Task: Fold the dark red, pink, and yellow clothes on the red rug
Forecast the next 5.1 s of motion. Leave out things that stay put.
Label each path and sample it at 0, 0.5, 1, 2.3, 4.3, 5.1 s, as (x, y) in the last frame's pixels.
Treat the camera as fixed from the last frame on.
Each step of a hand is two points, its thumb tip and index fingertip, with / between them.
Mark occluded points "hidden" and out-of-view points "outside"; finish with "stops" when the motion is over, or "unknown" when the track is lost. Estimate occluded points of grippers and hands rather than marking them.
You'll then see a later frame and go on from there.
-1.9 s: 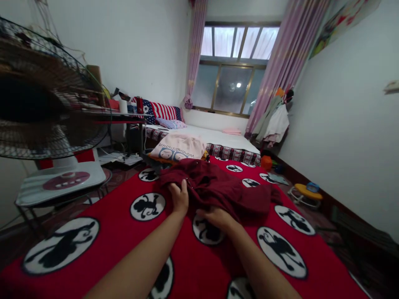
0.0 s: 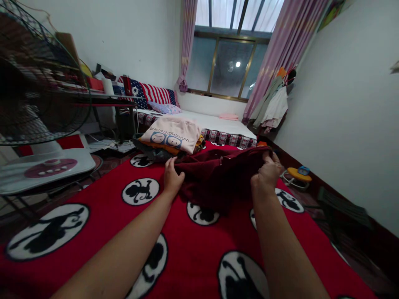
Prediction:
dark red sweatshirt: (219, 174) (308, 207) (243, 168) (213, 176) (214, 227) (228, 189)
left hand: (182, 172)/(177, 158) (213, 224)/(214, 223) (204, 131)/(205, 123) unknown

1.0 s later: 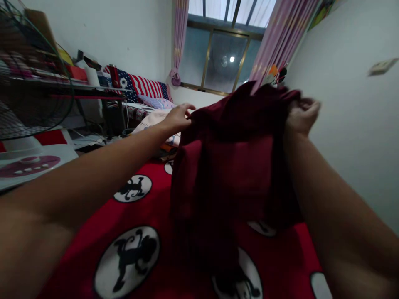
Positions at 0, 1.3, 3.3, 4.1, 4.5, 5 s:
dark red sweatshirt: (234, 166) (205, 174) (206, 223) (220, 186) (219, 186) (216, 182)
right hand: (281, 116)/(281, 114) (234, 187)/(228, 176) (275, 192)/(274, 190) unknown

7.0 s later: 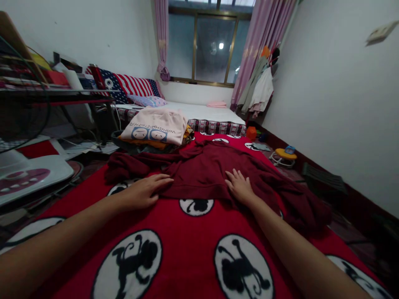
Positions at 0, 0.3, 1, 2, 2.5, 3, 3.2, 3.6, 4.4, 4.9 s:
dark red sweatshirt: (209, 173) (212, 173) (202, 205) (208, 203) (207, 201) (206, 201) (206, 200) (210, 201) stops
left hand: (155, 196)/(173, 182) (148, 186)/(168, 182) (132, 216)/(141, 204) (202, 170)/(205, 164) (195, 160)/(194, 150) (195, 151)/(191, 151) (195, 149)/(193, 148) (208, 161)/(204, 144) (190, 166)/(191, 161) (196, 167)/(191, 160)
right hand: (227, 181)/(227, 173) (249, 217)/(237, 193) (269, 219)/(251, 210) (209, 182)/(207, 182) (220, 158)/(224, 150) (223, 155)/(225, 155) (226, 152)/(228, 152) (223, 155)/(227, 146) (253, 161)/(256, 163) (251, 157)/(251, 156)

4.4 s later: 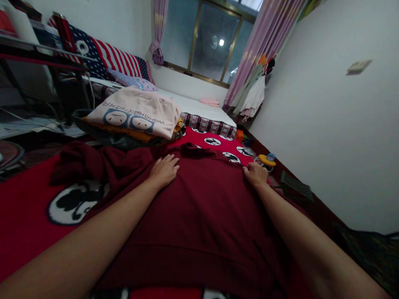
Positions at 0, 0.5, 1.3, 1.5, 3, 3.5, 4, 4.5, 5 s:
dark red sweatshirt: (199, 212) (198, 210) (190, 204) (189, 208) (190, 202) (181, 205) (184, 199) (185, 204) (222, 201)
left hand: (177, 166)/(179, 160) (185, 169)/(179, 159) (185, 169)/(185, 162) (180, 167)/(184, 161) (183, 168)/(183, 160) (171, 182)/(175, 173) unknown
right hand: (245, 167)/(248, 170) (244, 163)/(243, 161) (197, 148)/(204, 143) (194, 160)/(199, 149) (198, 165)/(205, 146) (196, 181)/(195, 174) (198, 179)/(194, 178) (196, 181)/(192, 182) (187, 190)/(190, 195)

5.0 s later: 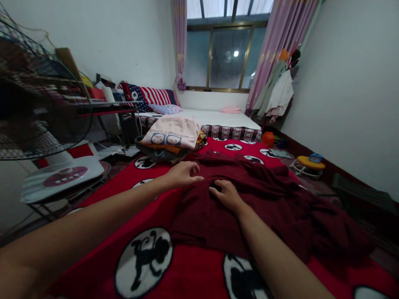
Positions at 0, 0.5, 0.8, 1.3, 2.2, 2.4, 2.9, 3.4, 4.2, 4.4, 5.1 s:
dark red sweatshirt: (240, 195) (246, 197) (252, 199) (242, 202) (237, 194) (236, 194) (236, 190) (229, 186) (234, 198) (236, 191) (239, 201)
left hand: (204, 180)/(201, 175) (201, 224)/(205, 219) (217, 230)/(213, 233) (222, 188)/(227, 188) (223, 190)/(226, 175) (223, 190)/(226, 176) (226, 192)/(227, 179) (227, 192)/(228, 174) (217, 178)/(221, 170) (209, 171)/(216, 167) (205, 171)/(208, 170)
right hand: (209, 187)/(212, 191) (217, 177)/(225, 187) (230, 172)/(235, 186) (240, 166)/(239, 162) (201, 157)/(199, 152) (203, 155)/(204, 157) (212, 152)/(213, 153) unknown

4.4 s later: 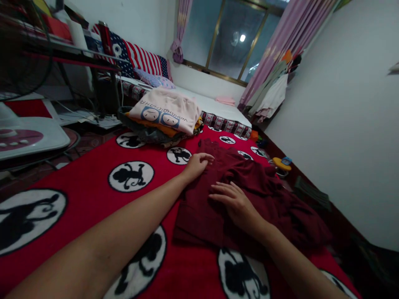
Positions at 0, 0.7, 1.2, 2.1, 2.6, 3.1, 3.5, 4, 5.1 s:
dark red sweatshirt: (234, 187) (232, 195) (227, 195) (230, 199) (233, 198) (233, 200) (232, 191) (225, 196) (226, 197)
left hand: (207, 162)/(215, 160) (201, 161)/(204, 161) (197, 162)/(201, 160) (211, 172)/(215, 169) (214, 179)/(218, 172) (216, 172)/(217, 165) (169, 134)/(179, 134) (188, 156)/(180, 143) (185, 145)/(183, 138)
right hand: (227, 201)/(210, 197) (236, 163)/(231, 160) (239, 159)/(239, 160) (234, 157)/(231, 154) unknown

